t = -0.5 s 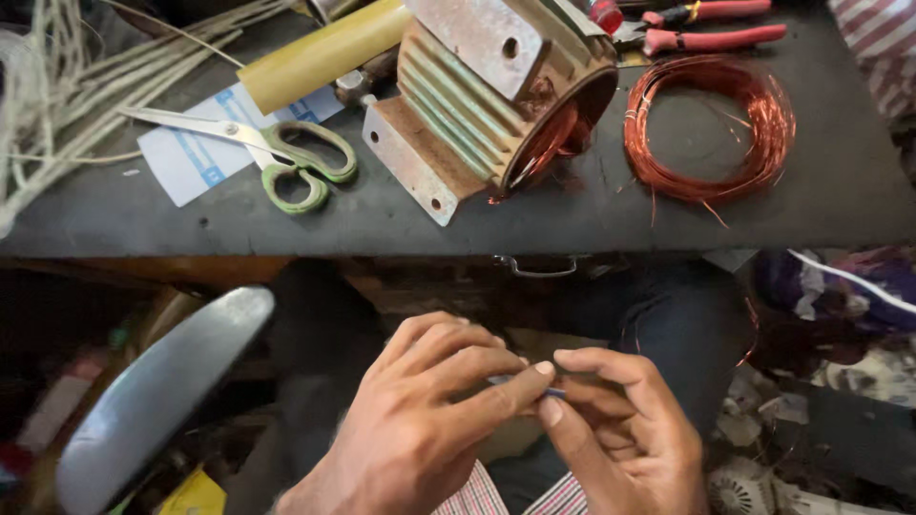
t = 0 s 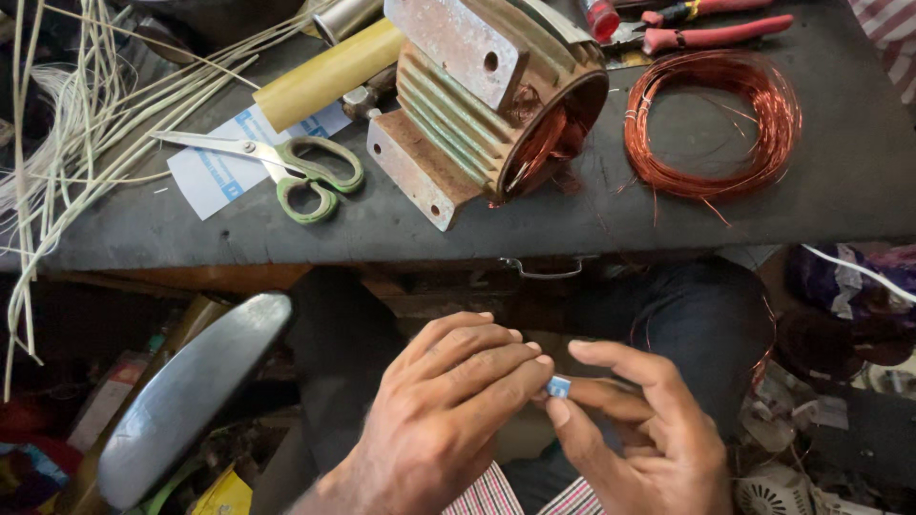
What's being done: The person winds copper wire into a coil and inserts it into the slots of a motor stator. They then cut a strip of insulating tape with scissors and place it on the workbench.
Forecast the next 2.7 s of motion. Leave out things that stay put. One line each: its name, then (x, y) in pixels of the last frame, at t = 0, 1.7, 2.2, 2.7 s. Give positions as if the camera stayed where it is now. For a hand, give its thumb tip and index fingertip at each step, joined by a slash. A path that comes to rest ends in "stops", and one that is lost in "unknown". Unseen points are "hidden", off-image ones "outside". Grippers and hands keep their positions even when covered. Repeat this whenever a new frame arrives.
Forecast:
left hand: (514, 406)/(541, 361) (488, 363)/(505, 335) (502, 352)/(504, 333) (499, 361)/(509, 345)

